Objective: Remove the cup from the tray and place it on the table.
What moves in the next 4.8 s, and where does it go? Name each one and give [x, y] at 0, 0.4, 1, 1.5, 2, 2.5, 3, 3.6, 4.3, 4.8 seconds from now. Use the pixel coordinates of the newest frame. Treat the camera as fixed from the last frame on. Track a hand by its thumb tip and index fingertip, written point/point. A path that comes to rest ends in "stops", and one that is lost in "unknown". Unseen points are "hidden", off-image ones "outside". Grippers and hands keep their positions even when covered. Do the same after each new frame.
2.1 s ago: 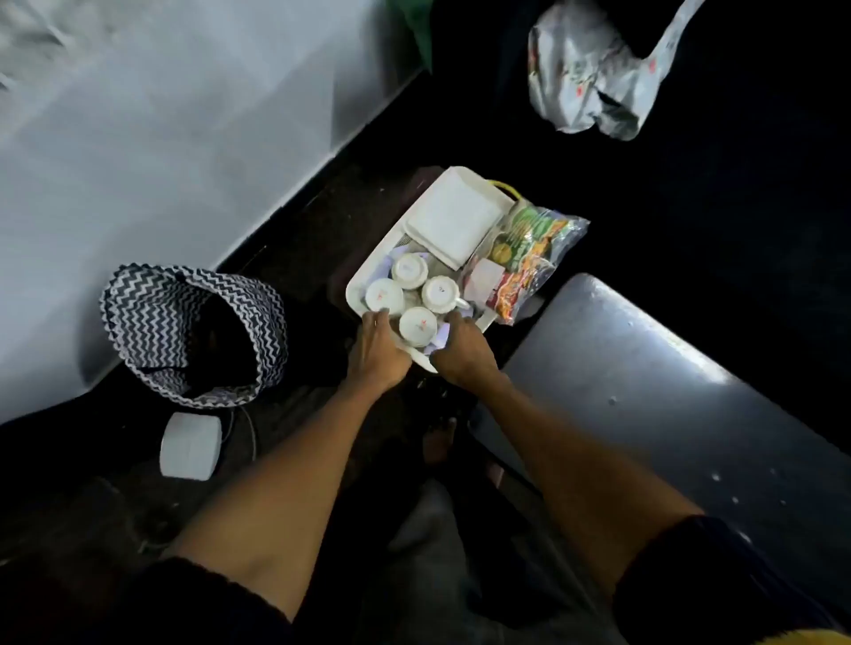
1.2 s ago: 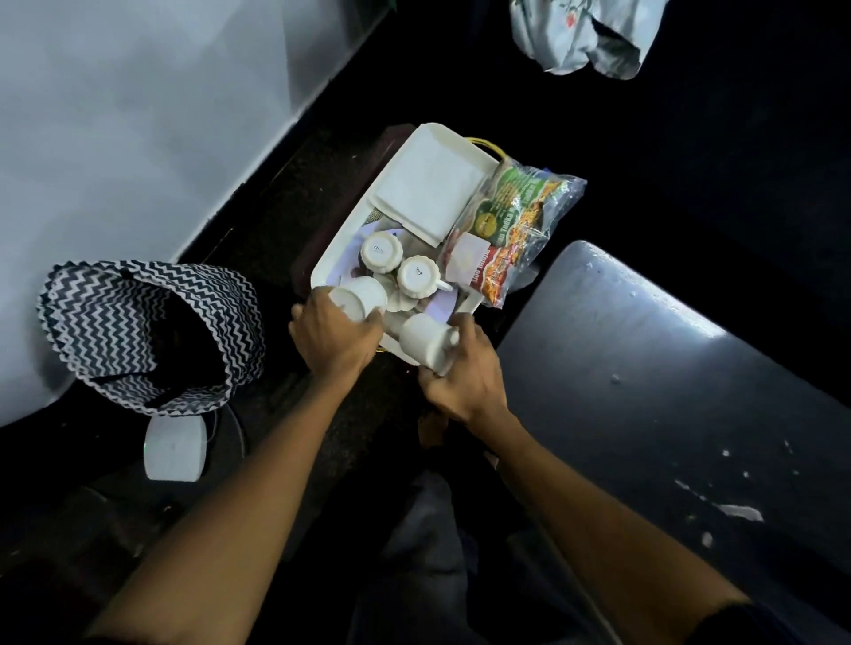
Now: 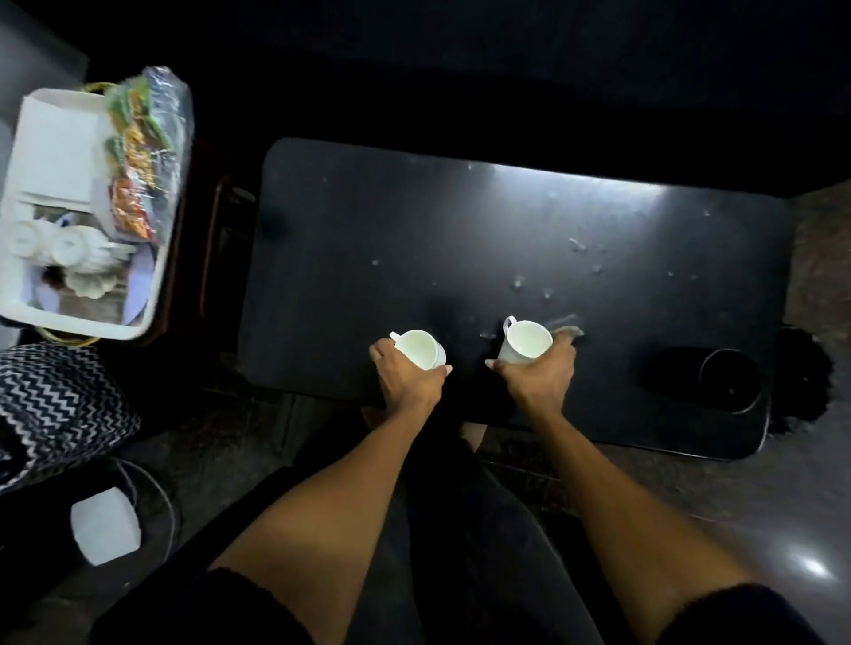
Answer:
plain white mug: [420, 351] [437, 337] stops
plain white mug: [524, 343] [521, 341] [508, 355] [503, 348] [504, 350] stops
patterned white teacup: [32, 241] [32, 241] [32, 241] [32, 241] [32, 241] [32, 241] [32, 241] [32, 241] [22, 227] [27, 254]
patterned white teacup: [80, 247] [80, 247] [80, 247] [80, 247] [80, 247] [80, 247] [80, 247] [80, 247] [62, 239] [65, 245]
left hand: [455, 367]/[400, 345] [474, 353]/[419, 328] [415, 382]/[400, 331] [426, 363]/[419, 326] [431, 369]/[443, 313] [431, 368]/[442, 312] [385, 343]/[384, 270] [107, 257]/[104, 230] [42, 256]/[32, 220] [28, 251]/[5, 268]
right hand: [483, 359]/[544, 341] [482, 342]/[537, 346] [501, 385]/[529, 336] [504, 379]/[512, 326] [506, 382]/[521, 334] [501, 386]/[522, 336] [431, 326]/[453, 288] [154, 250]/[151, 214] [85, 280]/[59, 235] [45, 264]/[76, 213]

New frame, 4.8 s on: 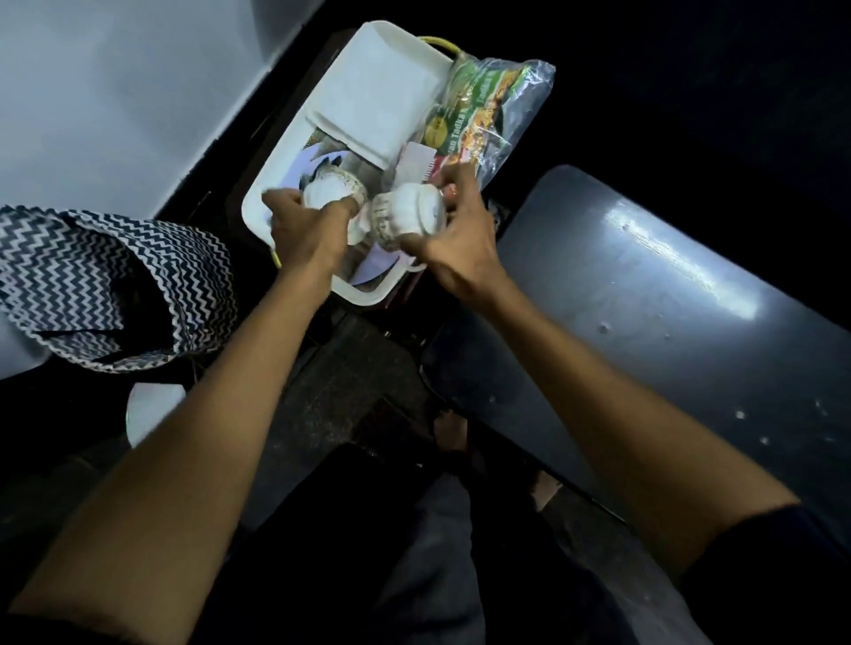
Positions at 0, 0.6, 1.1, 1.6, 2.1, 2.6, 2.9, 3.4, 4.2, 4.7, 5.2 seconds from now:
patterned white teacup: [334, 194] [624, 333] [677, 385] [672, 385] [678, 391] [685, 396] stops
patterned white teacup: [407, 215] [726, 374] [768, 431] [750, 433] [752, 443] [761, 445] [756, 443] [753, 443] [761, 445] [751, 443] [753, 441]
left hand: [351, 198]/[312, 201] [653, 364]/[623, 322] [700, 413]/[688, 356] [683, 420]/[664, 359] [656, 399]/[688, 371] [669, 418]/[700, 370] [668, 418]/[703, 372] [667, 419]/[701, 369] [644, 414]/[662, 353] [647, 451]/[666, 395] [650, 428]/[671, 391]
right hand: [394, 232]/[433, 189] [740, 404]/[715, 364] [745, 438]/[776, 419] [722, 432]/[779, 425] [778, 470]/[763, 415] [799, 452]/[781, 465] [791, 453]/[780, 459] [797, 457]/[784, 448] [775, 475]/[788, 443] [788, 464]/[776, 427] [788, 463]/[780, 425]

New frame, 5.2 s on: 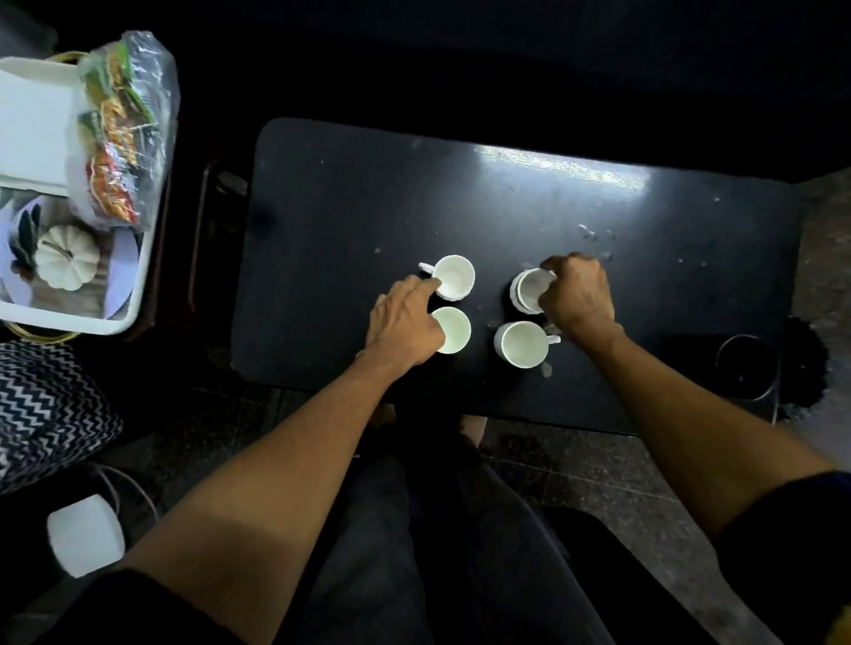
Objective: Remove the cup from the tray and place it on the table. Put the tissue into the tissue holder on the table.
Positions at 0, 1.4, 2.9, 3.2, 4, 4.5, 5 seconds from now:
stack of white tissues: [36, 130] [36, 130] outside [3, 126] outside [184, 165] [531, 198]
left hand: [427, 320]/[436, 279] [449, 296]/[463, 244] [34, 224]/[39, 207] [39, 230]/[29, 203] outside/[34, 223] [179, 202]/[188, 178] [523, 223]/[508, 214]
right hand: [558, 294]/[546, 265] [556, 288]/[552, 267] [9, 201]/[36, 175] [40, 192]/[36, 158] outside [218, 167]/[232, 111] [550, 210]/[576, 202]

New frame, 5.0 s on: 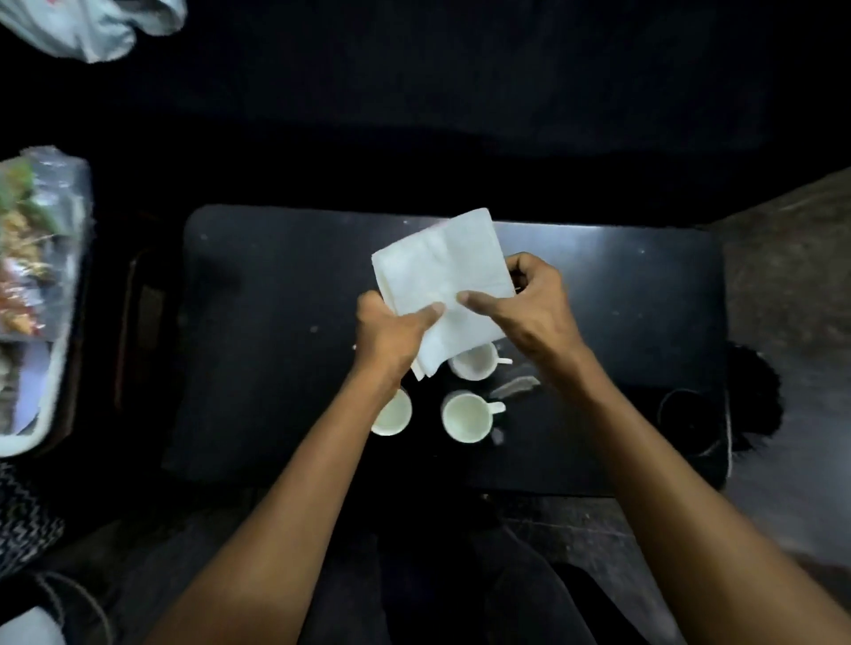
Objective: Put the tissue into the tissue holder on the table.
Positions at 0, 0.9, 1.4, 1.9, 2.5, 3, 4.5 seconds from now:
stack of white tissues: [444, 282] [797, 414] [787, 428] [742, 416] [742, 425] [741, 424] [606, 360]
black cylindrical tissue holder: [682, 420] [682, 420] [682, 429] [669, 432] [668, 433] [668, 433] [572, 378]
left hand: [440, 306]/[425, 297] [715, 407]/[707, 400] [684, 430]/[685, 426] [690, 411]/[689, 379] [677, 406]/[684, 398] [668, 413]/[682, 407] [565, 408]/[563, 351]
right hand: [461, 295]/[489, 283] [771, 428]/[778, 415] [743, 440]/[759, 448] [698, 446]/[728, 448] [688, 442]/[725, 438] [694, 431]/[728, 434] [580, 387]/[604, 348]

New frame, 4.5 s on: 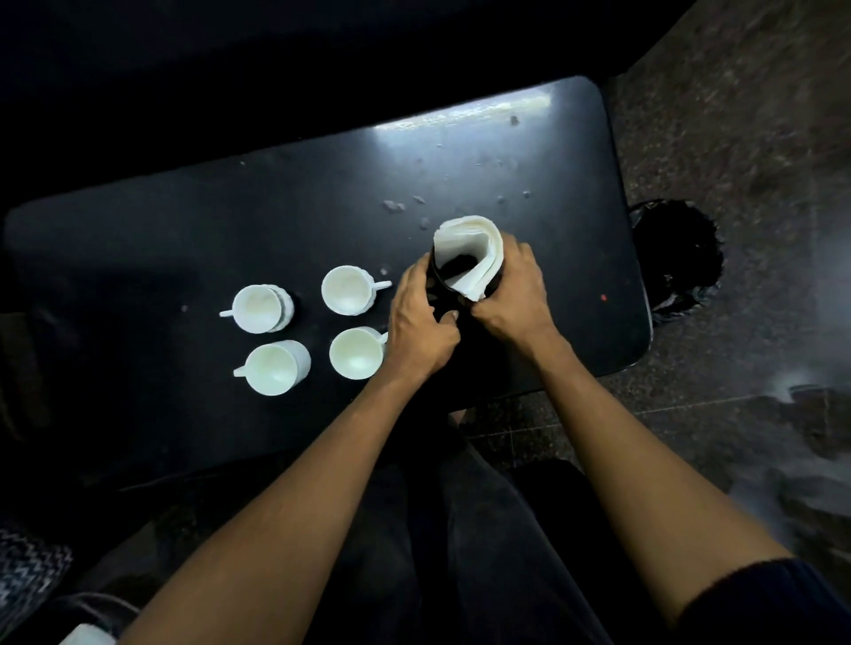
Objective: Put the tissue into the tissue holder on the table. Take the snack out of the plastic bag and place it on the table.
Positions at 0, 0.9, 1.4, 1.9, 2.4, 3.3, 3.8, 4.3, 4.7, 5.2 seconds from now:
black cylindrical tissue holder: [460, 283] [452, 286] [442, 274] stops
clear zip plastic bag: hidden hidden outside outside outside outside outside [45, 327] [28, 336] [11, 344]
left hand: [451, 316]/[437, 256] [441, 323]/[429, 262] [396, 345]/[390, 294] [127, 379]/[120, 326] outside outside outside [14, 459]/outside [13, 443]/outside outside
right hand: [459, 290]/[480, 241] [448, 299]/[479, 256] [417, 351]/[422, 346] [107, 371]/[131, 349] outside outside outside outside outside outside

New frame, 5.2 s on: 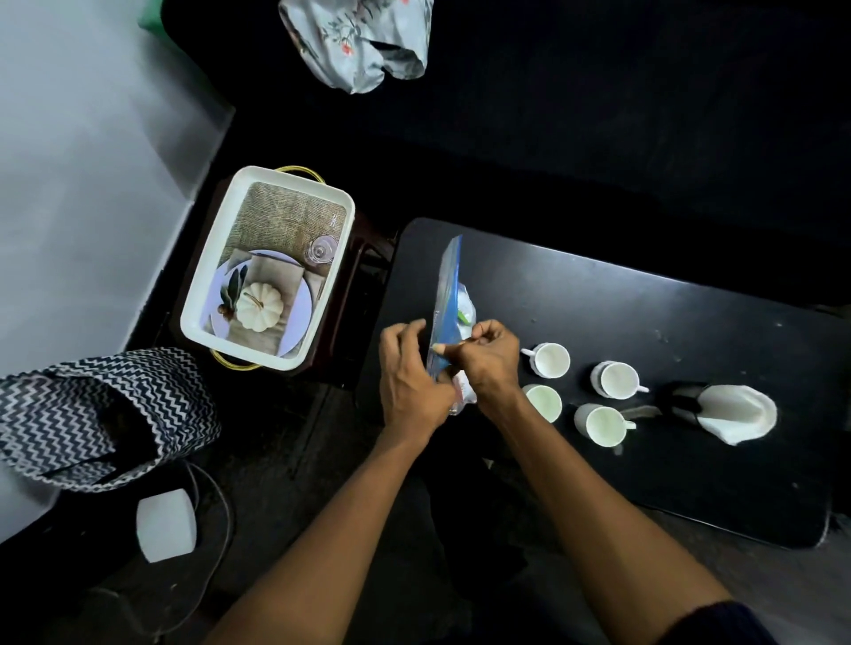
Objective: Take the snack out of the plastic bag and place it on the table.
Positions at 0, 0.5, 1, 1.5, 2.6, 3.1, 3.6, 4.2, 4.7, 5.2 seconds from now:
clear zip plastic bag: [452, 319] [451, 323] [455, 305] [444, 333] [495, 339] [489, 348] [439, 365] [430, 354] [451, 323] [521, 385]
colourful snack packets: [463, 326] [463, 332] [464, 305] [446, 333] [449, 337] [441, 337] [425, 361] [452, 347] [452, 354] [453, 365]
left hand: [446, 376]/[425, 327] [428, 351]/[433, 364] [429, 332]/[429, 353] [375, 332]/[381, 347] [429, 363]/[437, 386] [402, 396]/[410, 393] [351, 350]/[361, 354] [401, 346]/[404, 348] [465, 346]/[467, 341] [534, 377]/[545, 393]
right hand: [430, 350]/[470, 340] [431, 337]/[442, 348] [461, 332]/[469, 341] [517, 339]/[522, 331] [457, 347]/[430, 342] [431, 350]/[443, 335] [470, 362]/[468, 359] [490, 333]/[504, 324] [480, 325]/[478, 317] [533, 344]/[508, 349]

